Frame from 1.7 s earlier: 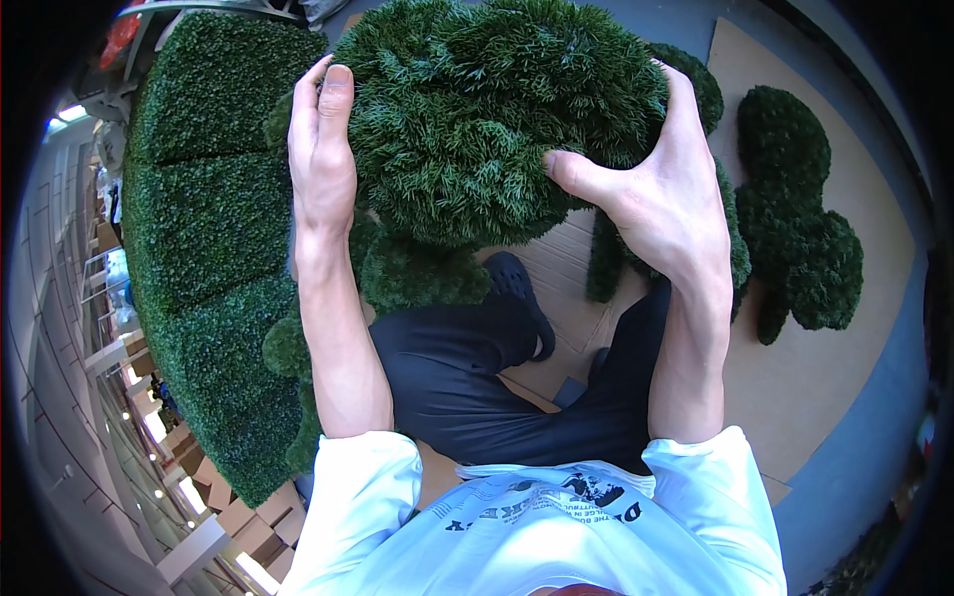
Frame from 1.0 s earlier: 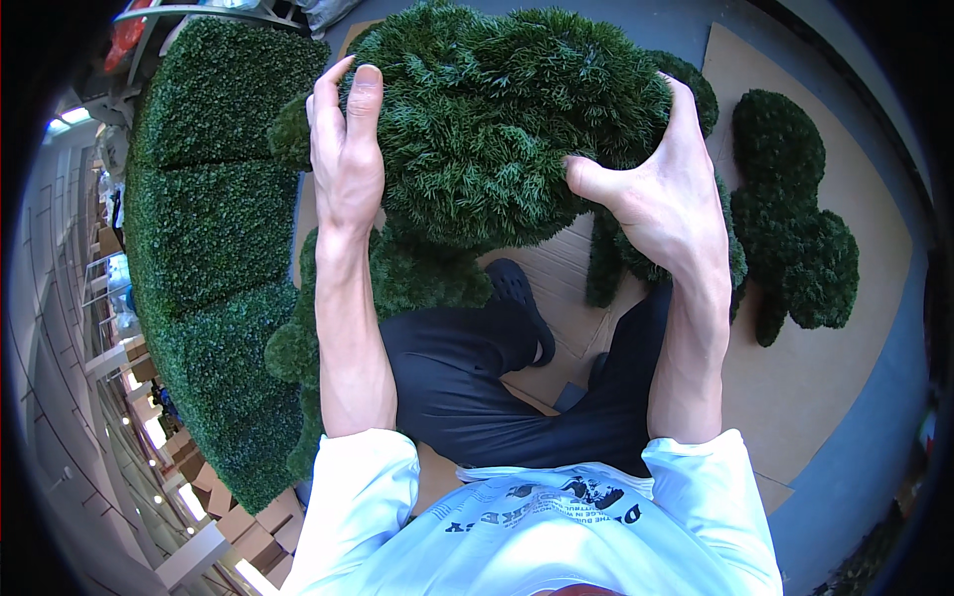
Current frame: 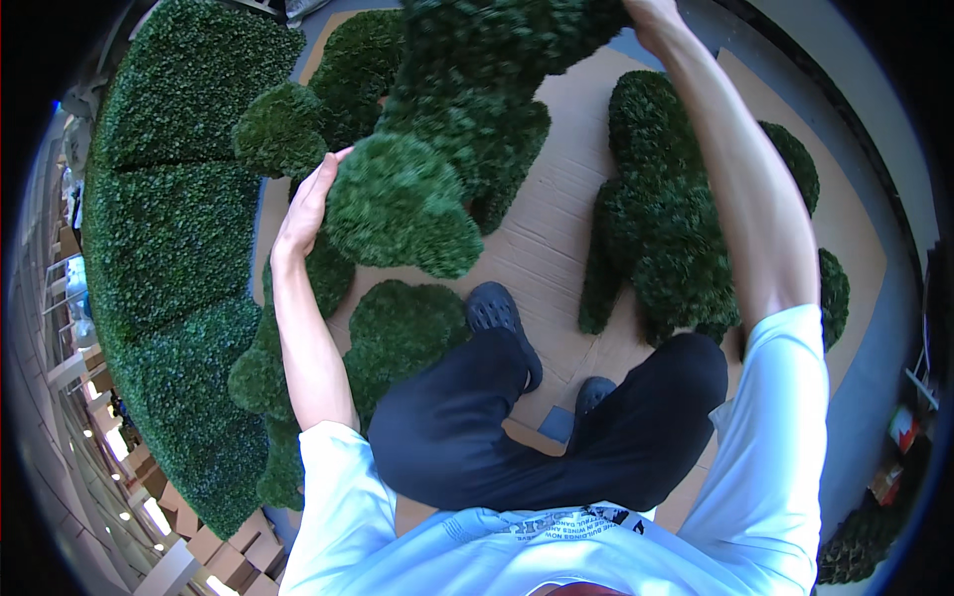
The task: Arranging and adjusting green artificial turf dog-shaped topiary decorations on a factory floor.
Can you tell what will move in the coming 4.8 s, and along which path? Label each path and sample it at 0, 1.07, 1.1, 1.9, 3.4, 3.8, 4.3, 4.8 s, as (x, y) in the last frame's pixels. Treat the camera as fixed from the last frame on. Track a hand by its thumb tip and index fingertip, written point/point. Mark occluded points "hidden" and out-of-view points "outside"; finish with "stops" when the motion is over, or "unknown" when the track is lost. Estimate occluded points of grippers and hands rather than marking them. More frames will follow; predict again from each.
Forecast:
dark green turf dog topiary: (455, 119) (543, 132) (542, 133) (534, 130) (533, 141) stops
green turf dog topiary: (328, 97) (322, 154) (325, 153) (339, 151) (351, 164) (367, 171) (364, 166) (323, 155)
left hand: (337, 155)/(354, 154) (225, 151)/(227, 146) (215, 143)/(218, 138) (271, 149)/(270, 139) (284, 144)/(298, 126) (325, 172)/(334, 145) (304, 169)/(313, 146) (229, 166)/(246, 151)
right hand: outside (572, 60)/(585, 60) (571, 60)/(588, 54) (552, 74)/(563, 58) (404, 148)/(421, 139) (432, 157)/(418, 170) (439, 154)/(424, 169) (443, 224)/(427, 244)

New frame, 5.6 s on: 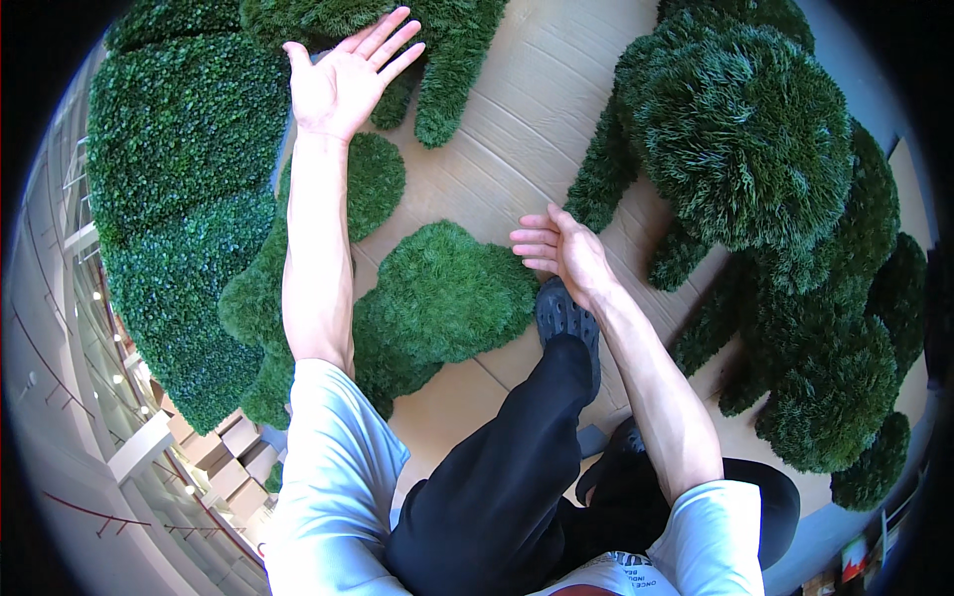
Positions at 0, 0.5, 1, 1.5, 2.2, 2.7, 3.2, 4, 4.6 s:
bright green turf dog topiary: (429, 305) (429, 305) (429, 305) (429, 305) (409, 304) (404, 310) (406, 321) (417, 314) (416, 325)
left hand: (319, 22)/(391, 8) (347, 111)/(375, 136) (235, 509)/(243, 498) (284, 381)/(288, 361) (266, 396)/(288, 374) (299, 447)/(284, 389) (289, 430)/(285, 421) (274, 455)/(283, 447) (320, 436)/(312, 433)
right hand: (553, 203)/(520, 221) (486, 254)/(485, 254) (399, 424)/(409, 424) (428, 398)/(427, 401) (388, 413)/(367, 402) (385, 454)/(374, 421) (390, 456)/(384, 424) (392, 445)/(387, 423) (394, 443)/(392, 422)

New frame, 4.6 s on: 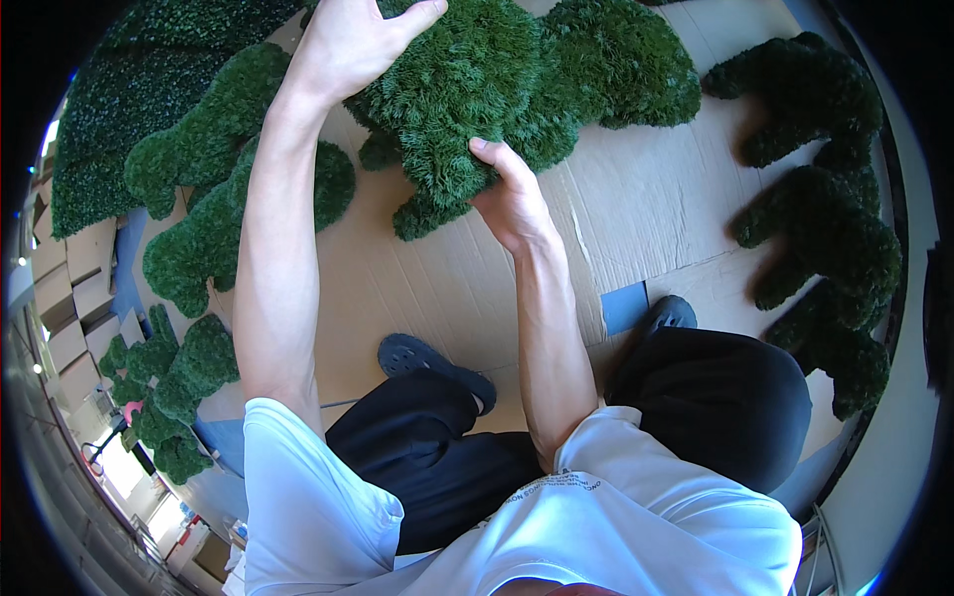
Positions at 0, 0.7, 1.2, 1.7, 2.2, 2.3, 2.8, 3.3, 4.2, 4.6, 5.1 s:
bright green turf dog topiary: (499, 82) (495, 93) (492, 92) (489, 92) (503, 100) (506, 92) (524, 100) (497, 98) (480, 99) (475, 94) (459, 82)
left hand: (429, 4)/outside (424, 26)/(429, 10) outside (444, 32)/(436, 20) (487, 12)/outside outside (497, 17)/(479, 14) (380, 17)/(409, 30) outside outside outside
right hand: (477, 138)/(460, 129) (469, 147)/(461, 132) (472, 149)/(460, 134) (470, 150)/(458, 137) (479, 158)/(465, 141) (486, 156)/(466, 139) (486, 159)/(467, 135) (510, 161)/(471, 147) (443, 122)/(405, 125) (432, 125)/(389, 128) (501, 90)/(455, 103)

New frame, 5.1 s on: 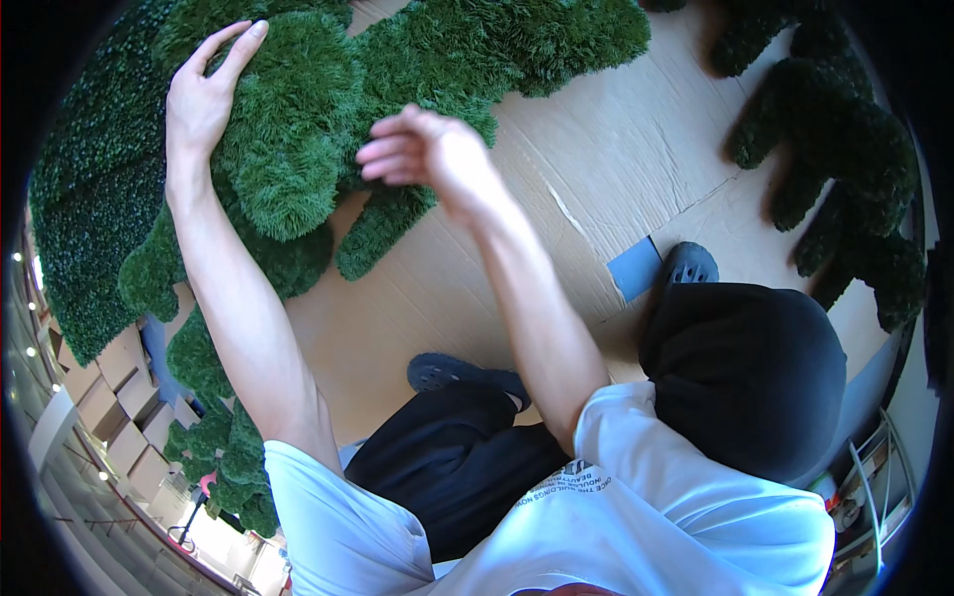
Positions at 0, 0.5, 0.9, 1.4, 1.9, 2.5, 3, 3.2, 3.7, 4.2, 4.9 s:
bright green turf dog topiary: (380, 104) (383, 107) (376, 109) (387, 108) (441, 151) (420, 165) stops
green turf dog topiary: (260, 28) (260, 28) (260, 28) (260, 28) (260, 28) (260, 28) (260, 28) (267, 21) (253, 47) (264, 53) (243, 92)
left hand: (258, 34)/(249, 25) (266, 33)/(256, 24) (246, 25)/(240, 23) (163, 94)/(196, 57) (260, 80)/(318, 64) (238, 101)/(244, 107) (204, 59)/(204, 83) (219, 49)/(215, 84) (280, 74)/(257, 102) (292, 74)/(277, 95) (291, 74)/(273, 89)
right hand: (413, 105)/(376, 135) outside (542, 111)/(522, 111) (495, 140)/(454, 153) (402, 271)/(387, 283) (433, 286)/(455, 291) (463, 301)/(475, 308) (463, 304)/(476, 310) (484, 328)/(499, 324) (285, 319)/(318, 320) (260, 37)/(251, 28)

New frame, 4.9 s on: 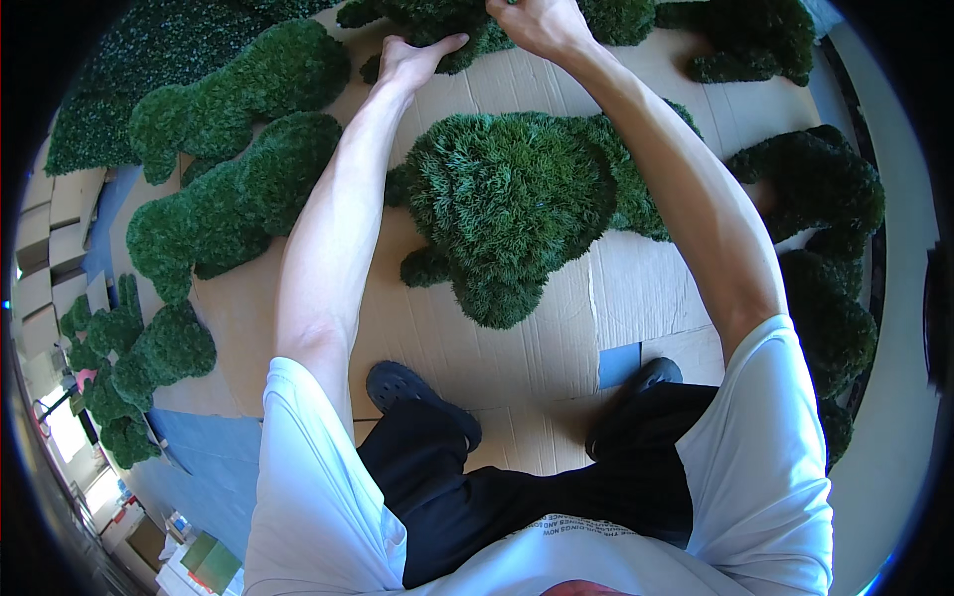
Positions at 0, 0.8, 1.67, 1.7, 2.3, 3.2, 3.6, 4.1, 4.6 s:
left hand: (468, 40)/(427, 38) (470, 43)/(427, 38) (468, 44)/(409, 42) (469, 45)/(413, 43) (466, 45)/(408, 43) (467, 77)/(432, 61) (399, 44)/(361, 4) (423, 24)/(408, 19) (314, 19)/(338, 45)
right hand: outside outside outside outside (510, 29)/(506, 18) outside (534, 10)/outside (533, 14)/outside (534, 20)/outside

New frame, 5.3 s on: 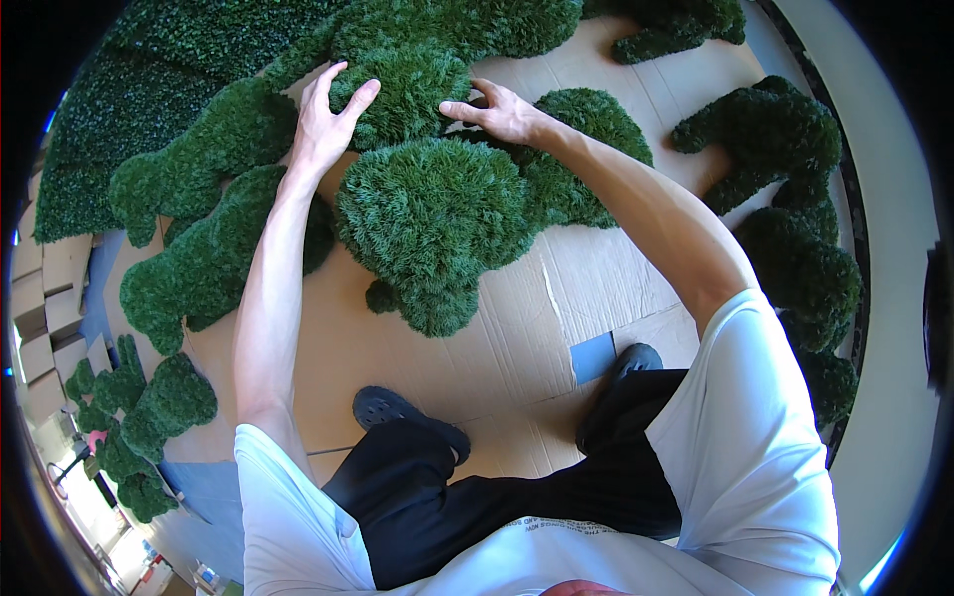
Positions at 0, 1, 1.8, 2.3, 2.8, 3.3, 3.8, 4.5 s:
bright green turf dog topiary: (477, 206) (477, 206) (477, 206) (469, 209) (478, 207) (487, 192) (501, 190) (474, 193)
green turf dog topiary: (425, 60) (417, 36) (390, 44) stops
left hand: (374, 85)/(341, 64) (364, 58)/(334, 21) (313, 57)/(321, 73) (382, 181)/(376, 178) (372, 197)/(361, 204) (390, 188)/(380, 189) (435, 181)/(423, 160) (317, 383)/(322, 375)
right hand: (437, 110)/(474, 85) (414, 94)/(448, 48) (456, 128)/(471, 131) (459, 125)/(470, 128) (371, 91)/(384, 82) (399, 251)/(377, 234) (436, 400)/(427, 379) (535, 391)/(565, 351)

